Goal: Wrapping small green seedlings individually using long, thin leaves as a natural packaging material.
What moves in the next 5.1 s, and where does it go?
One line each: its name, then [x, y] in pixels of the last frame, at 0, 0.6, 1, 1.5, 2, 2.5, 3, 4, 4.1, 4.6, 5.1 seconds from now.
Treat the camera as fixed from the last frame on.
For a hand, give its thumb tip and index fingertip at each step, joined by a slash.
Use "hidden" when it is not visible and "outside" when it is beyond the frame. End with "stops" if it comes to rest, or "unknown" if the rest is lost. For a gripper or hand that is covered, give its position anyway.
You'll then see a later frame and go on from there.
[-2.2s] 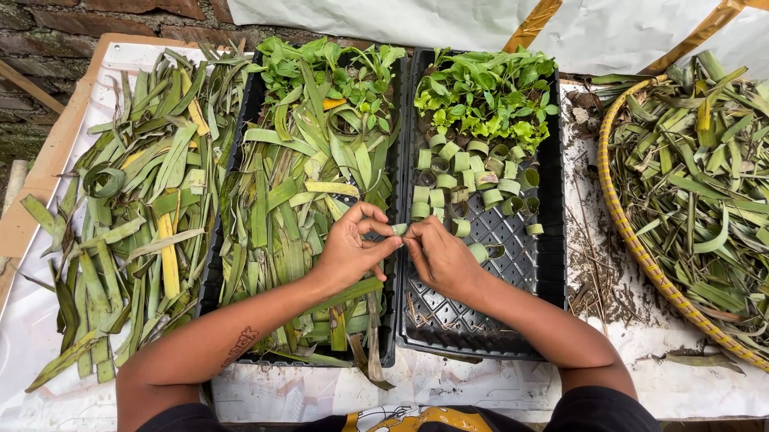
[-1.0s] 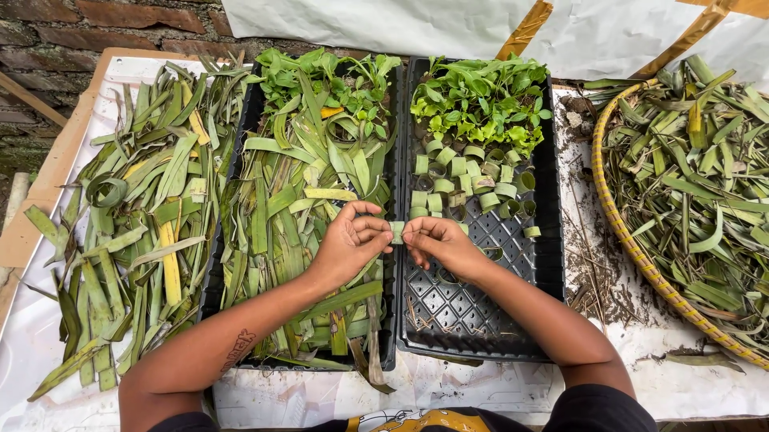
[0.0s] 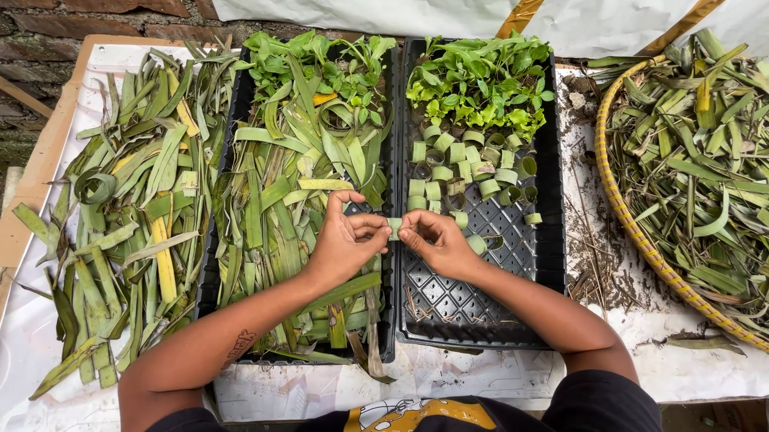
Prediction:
small rolled green leaf ring: [394, 228] [394, 228] [394, 227] [393, 226] [397, 233] [398, 238] [398, 242] [402, 241] [398, 240] [393, 241] [395, 228]
left hand: [386, 232]/[365, 203] [387, 232]/[366, 209] [387, 232]/[368, 212] [390, 237]/[372, 202] [391, 241]/[381, 210] [391, 247]/[385, 220] [387, 249]/[391, 218] [397, 257]/[398, 215] [394, 250]/[394, 210] [394, 249]/[396, 211] [395, 238]/[394, 215]
right hand: [402, 233]/[400, 233] [400, 232]/[397, 235] [401, 228]/[398, 230] [399, 227]/[399, 228] [412, 226]/[405, 231] [405, 237]/[406, 236] [407, 245]/[409, 232] [409, 258]/[399, 229] [409, 260]/[397, 230] [406, 254]/[399, 222] [401, 244]/[403, 217]

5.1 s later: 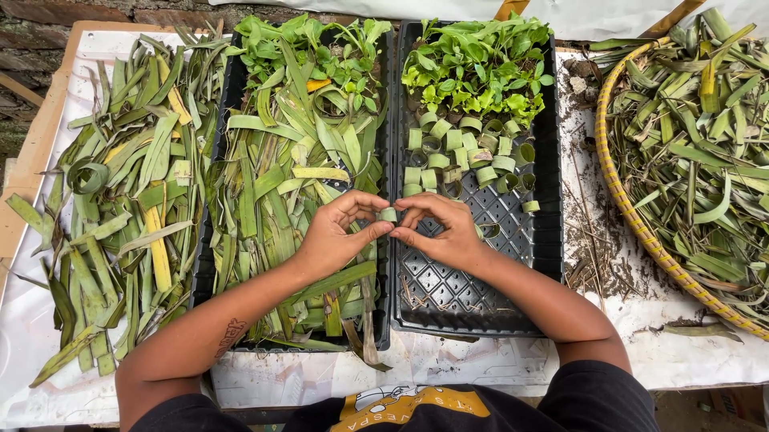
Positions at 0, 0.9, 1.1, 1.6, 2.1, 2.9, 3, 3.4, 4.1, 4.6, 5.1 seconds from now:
small rolled green leaf ring: [388, 215] [391, 223] [393, 223] [395, 220] [396, 214] [393, 218] [395, 224] [388, 226] [424, 168] [426, 140] [426, 140]
short pale yellow leaf strip: [320, 173] [320, 173] [320, 173] [320, 173] [320, 173] [320, 173] [320, 173] [320, 173] [320, 173] [339, 178] [318, 171]
left hand: [388, 225]/[387, 201] [388, 231]/[380, 184] [388, 230]/[388, 192] [387, 228]/[390, 201] [387, 226]/[381, 205] [392, 228]/[383, 197] [395, 235]/[389, 206] [397, 231]/[383, 200] [337, 207]/[340, 182] [332, 176]/[337, 166] [329, 180]/[321, 155]
right hand: [394, 231]/[396, 204] [395, 236]/[397, 218] [398, 229]/[402, 227] [399, 228]/[403, 227] [398, 226]/[404, 221] [397, 218]/[395, 203] [401, 216]/[392, 209] [396, 222]/[396, 220] [435, 168]/[429, 157] [453, 153]/[446, 144] [448, 157]/[440, 150]

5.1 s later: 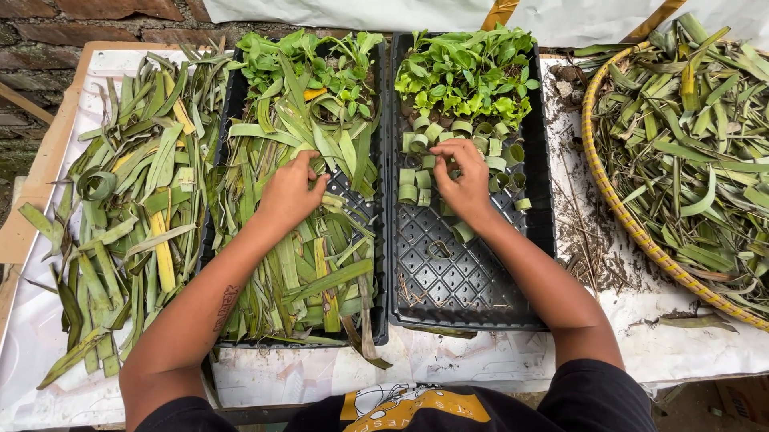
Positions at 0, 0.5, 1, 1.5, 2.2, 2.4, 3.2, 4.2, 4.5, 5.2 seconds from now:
green leaf strip: hidden [313, 125] [392, 171] [403, 187] [395, 178] [397, 196] [391, 203] [395, 199] [391, 191] [400, 197]
left hand: [327, 182]/[319, 159] [324, 143]/[306, 117] [363, 179]/[375, 155] [385, 197]/[384, 165] [381, 199]/[382, 161] [394, 209]/[392, 167] [391, 198]/[381, 148] [378, 199]/[389, 170] [378, 196]/[385, 166] [377, 212]/[410, 211]
right hand: [440, 157]/[432, 151] [441, 157]/[433, 152] [401, 192]/[397, 181] [418, 179]/[412, 170] [407, 188]/[399, 178] [410, 189]/[398, 178] [388, 233]/[391, 245] [418, 187]/[397, 222] [395, 216]/[407, 175] [407, 200]/[404, 196]

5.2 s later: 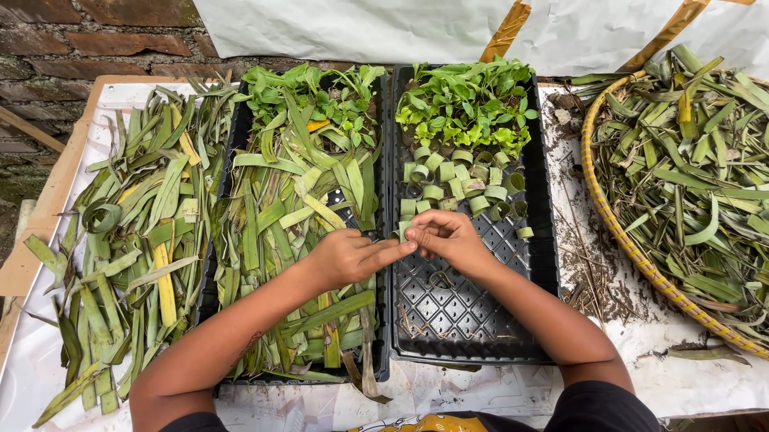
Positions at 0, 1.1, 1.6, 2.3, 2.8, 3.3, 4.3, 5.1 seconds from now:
green leaf strip: [405, 230] [402, 230] [404, 230] [399, 236] [407, 226] [396, 242] [390, 253] [405, 257]
thin dry stick: hidden hidden hidden hidden hidden [586, 221] [590, 197] [621, 271]
left hand: [382, 245]/[415, 247] [391, 239]/[384, 193] [389, 241]/[392, 209] [391, 236]/[387, 198] [396, 239]/[392, 200] [390, 251]/[381, 222] [381, 260]/[379, 244] [400, 267]/[390, 255]
right hand: [412, 233]/[409, 228] [406, 241]/[410, 215] [409, 238]/[410, 224] [406, 245]/[409, 233] [411, 235]/[416, 224] [491, 204]/[486, 192] [595, 225]/[595, 213] [668, 221]/[678, 221]

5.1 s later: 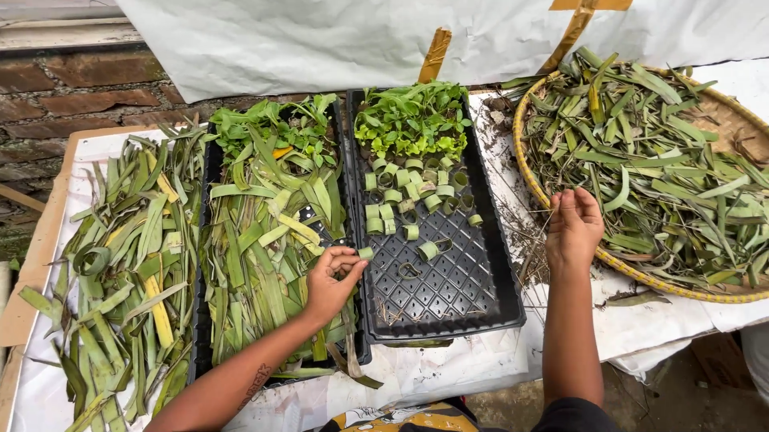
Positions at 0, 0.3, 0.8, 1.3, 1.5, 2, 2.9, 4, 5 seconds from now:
green leaf strip: [365, 253] [393, 243] [419, 237] [416, 195] [415, 184] [399, 185] [410, 199] [408, 206] [410, 209]
thin dry stick: [537, 238] [489, 242] [458, 240] [445, 223] [446, 207] [473, 177] [472, 201] [452, 238] [449, 246]
left hand: [362, 262]/[352, 254] [389, 251]/[375, 239] [414, 241]/[399, 231] [411, 207]/[391, 189] [410, 195]/[386, 174] [394, 190]/[371, 180] [405, 198]/[384, 185] [408, 205]/[391, 190] [409, 207]/[388, 176]
right hand: [570, 193]/[577, 192] [533, 190]/[539, 202] [479, 221]/[485, 233] [455, 217]/[451, 207] [456, 200]/[454, 186] [428, 189]/[429, 183] [424, 197]/[424, 192] [417, 210]/[418, 213] [415, 215]/[419, 220]

